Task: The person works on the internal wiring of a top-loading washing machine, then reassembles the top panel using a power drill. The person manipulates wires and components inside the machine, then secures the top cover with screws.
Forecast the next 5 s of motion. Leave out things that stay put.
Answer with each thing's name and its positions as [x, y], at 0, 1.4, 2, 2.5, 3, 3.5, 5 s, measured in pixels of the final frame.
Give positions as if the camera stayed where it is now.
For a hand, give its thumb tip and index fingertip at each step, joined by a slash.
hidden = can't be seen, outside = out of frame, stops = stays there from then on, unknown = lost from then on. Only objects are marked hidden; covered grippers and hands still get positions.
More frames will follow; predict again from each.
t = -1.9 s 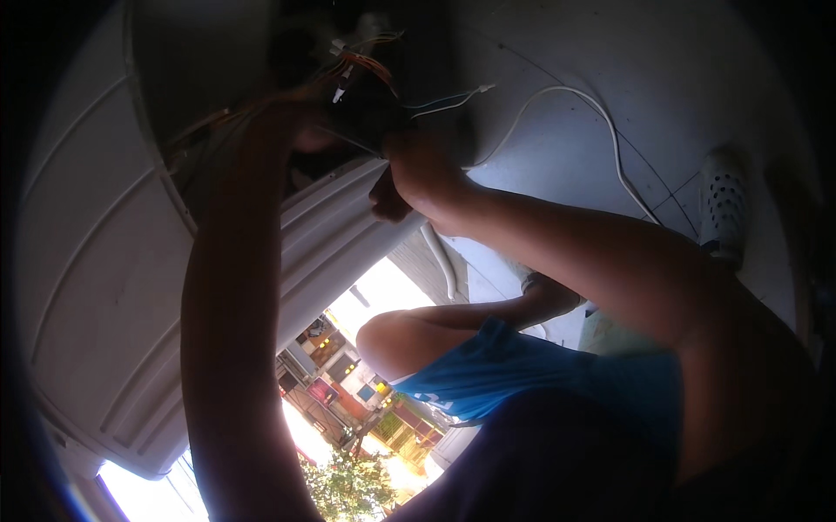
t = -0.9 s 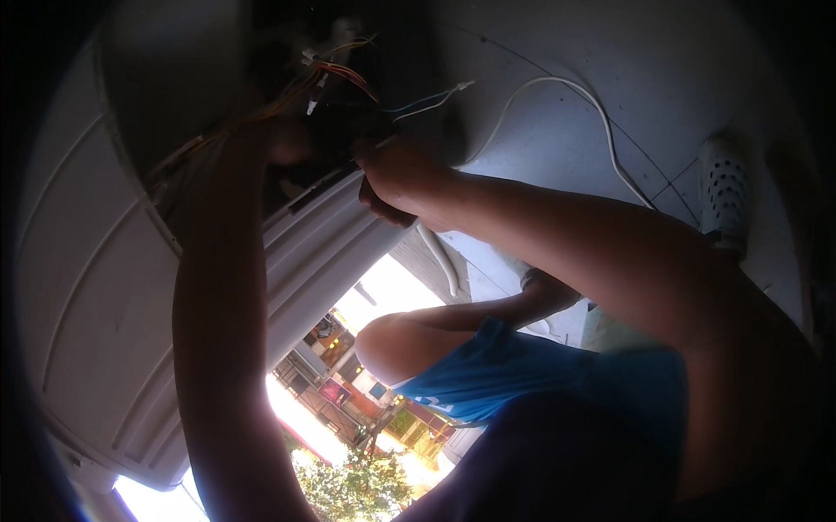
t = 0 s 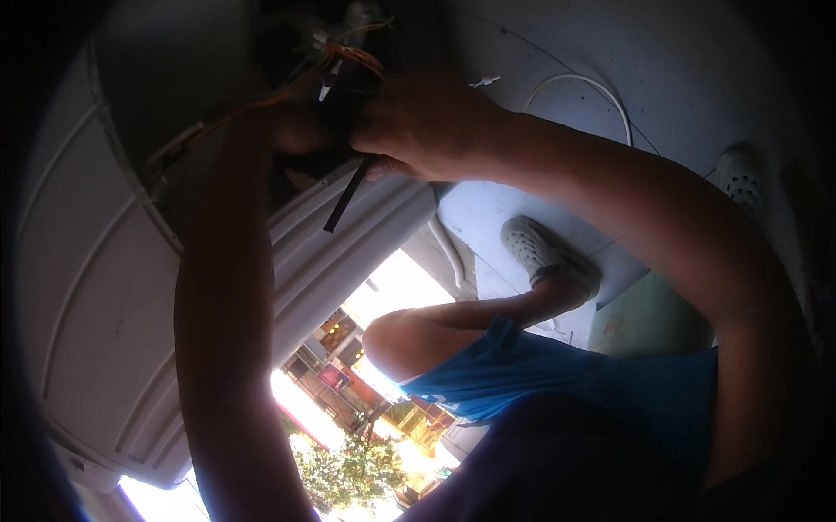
black T-handle socket wrench: [363, 167] [381, 150] [326, 192] [366, 155] [342, 170] [338, 160] [332, 145]
right hand: [372, 165]/[368, 134] [362, 140]/[389, 189] [317, 170]/[356, 160] [345, 140]/[365, 172] [335, 154]/[357, 143] [337, 202]/[323, 137] [331, 177]/[327, 146]

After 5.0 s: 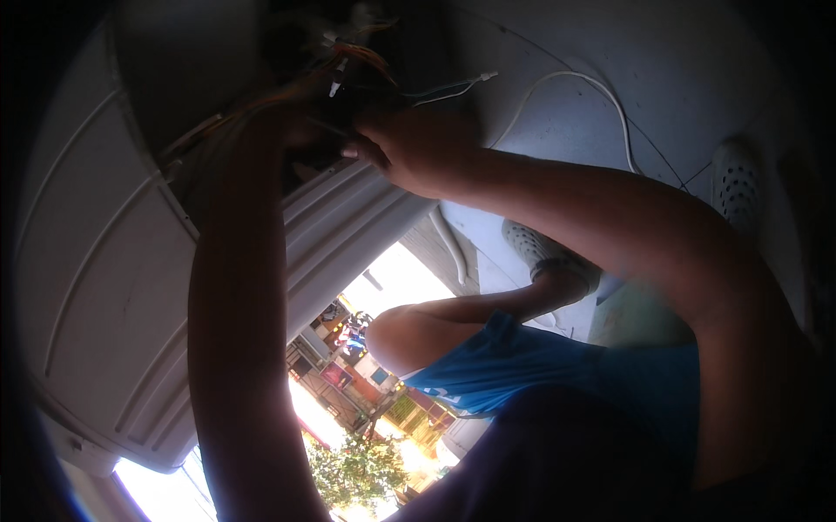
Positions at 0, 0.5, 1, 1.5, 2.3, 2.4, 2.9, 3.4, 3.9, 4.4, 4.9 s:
black T-handle socket wrench: [346, 136] [377, 190] [376, 181] [382, 187] [379, 171] [376, 172] [371, 163] [361, 143] [419, 124] hidden hidden
right hand: [345, 165]/[341, 137] [368, 144]/[351, 137] [381, 162]/[373, 157] [396, 169]/[393, 162] [399, 165]/[394, 159] [393, 165]/[388, 158] [396, 165]/[390, 156] [383, 154]/[380, 145] [413, 120]/[420, 115] unknown

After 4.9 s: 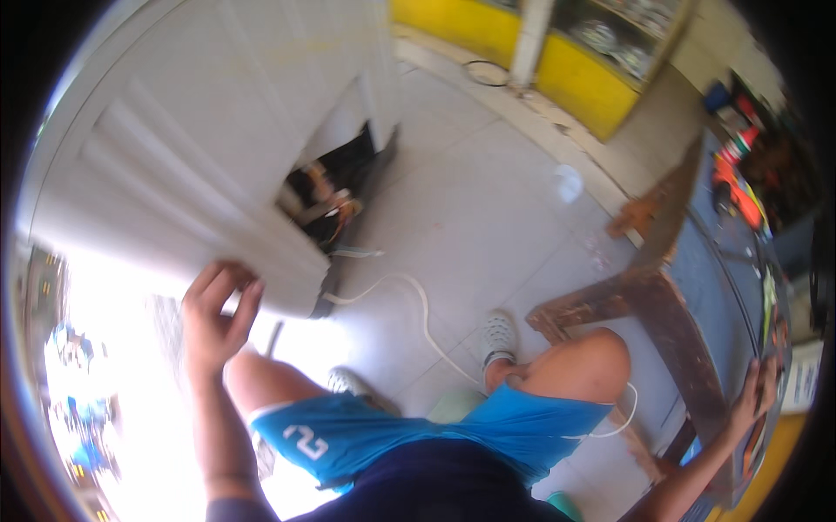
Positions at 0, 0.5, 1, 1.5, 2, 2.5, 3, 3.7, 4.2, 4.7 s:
washing machine top panel with knobs: hidden hidden hidden hidden hidden [271, 20] [276, 5] [279, 12] [259, 4] [267, 9]
small grey windowed spin tub lid: hidden hidden hidden hidden [126, 17] [126, 18] [111, 41] hidden [89, 68] [97, 61]
left hand: [254, 285]/[250, 286] [138, 322]/[124, 310] unknown
right hand: [757, 364]/[762, 356] [740, 380]/[745, 348] [552, 52]/[549, 18] outside unknown

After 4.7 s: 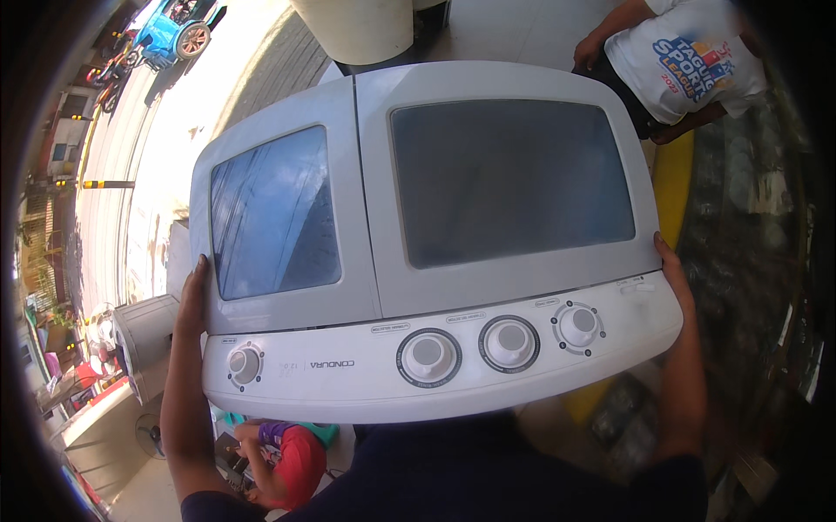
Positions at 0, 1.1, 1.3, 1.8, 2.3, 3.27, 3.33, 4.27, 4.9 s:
washing machine top panel with knobs: [425, 274] [420, 270] [419, 260] [425, 258] [437, 224] [433, 215] [431, 218] [463, 249] [512, 285]
small grey windowed spin tub lid: [274, 213] [285, 222] [283, 221] [285, 213] [318, 150] [303, 178] [305, 179] [343, 140] [366, 129]
large grey windowed wash tub lid: [512, 180] [509, 183] [508, 185] [521, 192] [544, 221] [550, 233] [551, 234] [540, 193] hidden
left hand: [202, 253]/[223, 260] [217, 320]/[246, 314] [217, 342]/[244, 325] [219, 342]/[242, 317] [214, 229]/[223, 212] [198, 233]/[215, 208] [196, 237]/[212, 211] [319, 32]/[326, 26] [216, 247]/[232, 253]
right hand: [657, 232]/[636, 234] [650, 250]/[657, 229] [655, 254]/[646, 239] [656, 269]/[638, 266] [650, 357]/[639, 328] [647, 375]/[644, 342] [647, 375]/[645, 341] [535, 386]/[585, 404] [405, 20]/[426, 22]

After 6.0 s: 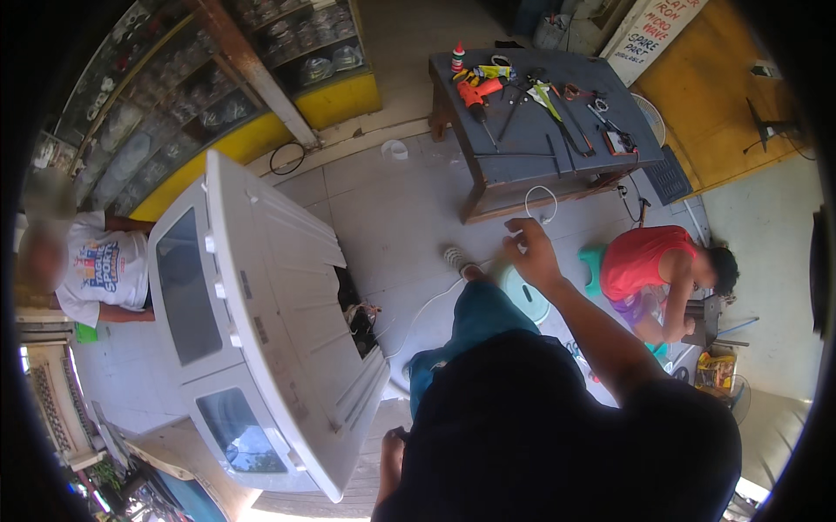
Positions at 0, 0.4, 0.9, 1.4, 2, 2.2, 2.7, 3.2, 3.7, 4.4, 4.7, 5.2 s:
washing machine top panel with knobs: [222, 326] [222, 326] [222, 326] [222, 326] [222, 326] [222, 326] [222, 326] [249, 362] [269, 353] [267, 366] [291, 337] [303, 312]
orange cordless drill: [475, 97] [475, 97] [475, 97] [464, 97] [468, 98] [449, 91] outside outside outside [223, 439] [258, 446] [294, 451]
left hand: [402, 425]/[398, 422] [394, 360]/[392, 363] [468, 124]/[463, 122] [480, 83]/[480, 89] [501, 90]/[491, 94] [501, 102]/[474, 97] [389, 496]/outside outside [285, 512]/[282, 515] [240, 440]/[232, 441] [267, 443]/[261, 441] [302, 436]/[292, 436]
right hand: [509, 240]/[509, 223] [533, 128]/[532, 125] [523, 112]/[525, 109] [508, 107]/[509, 105] [539, 131]/[537, 136] [501, 127]/[497, 127] [369, 221]/[374, 227] [234, 305]/[251, 281] [244, 299]/[253, 273] [344, 460]/[358, 429] [396, 412]/[411, 375] [378, 359]/[407, 347]

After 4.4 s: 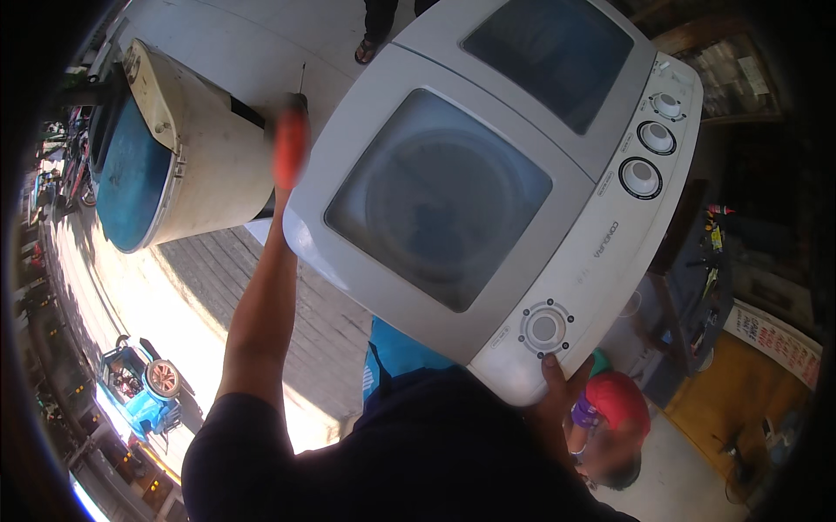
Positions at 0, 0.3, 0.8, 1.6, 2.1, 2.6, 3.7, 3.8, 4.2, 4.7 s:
washing machine top panel with knobs: [555, 189] [562, 191] [612, 206] stops
orange cordless drill: [290, 144] [335, 203] [414, 265] [331, 138] [325, 137] [297, 111] [308, 32] [319, 30] [409, 14] [510, 11]
small grey windowed spin tub lid: [438, 198] [438, 198] [438, 198] [642, 314] [702, 332] stops
large grey windowed wash tub lid: [549, 55] [549, 55] [549, 55] [549, 55] [549, 55] [587, 85] [728, 167] [724, 168] [712, 81] outside
left hand: [306, 169]/[292, 158] [350, 211]/[337, 200] [442, 264]/[426, 249] [351, 153]/[340, 155] [344, 154]/[335, 154] [319, 126]/[312, 130] [321, 37]/[316, 39] [333, 36]/[328, 37] [419, 19]/[416, 12] [512, 14]/[505, 5]
right hand: [548, 358]/[568, 338] [605, 356]/[622, 339] [666, 323]/[682, 338] [647, 303]/[681, 298] [779, 346]/[781, 373] [485, 149]/[520, 137] [804, 293]/[809, 294] [803, 289]/[807, 294] unknown

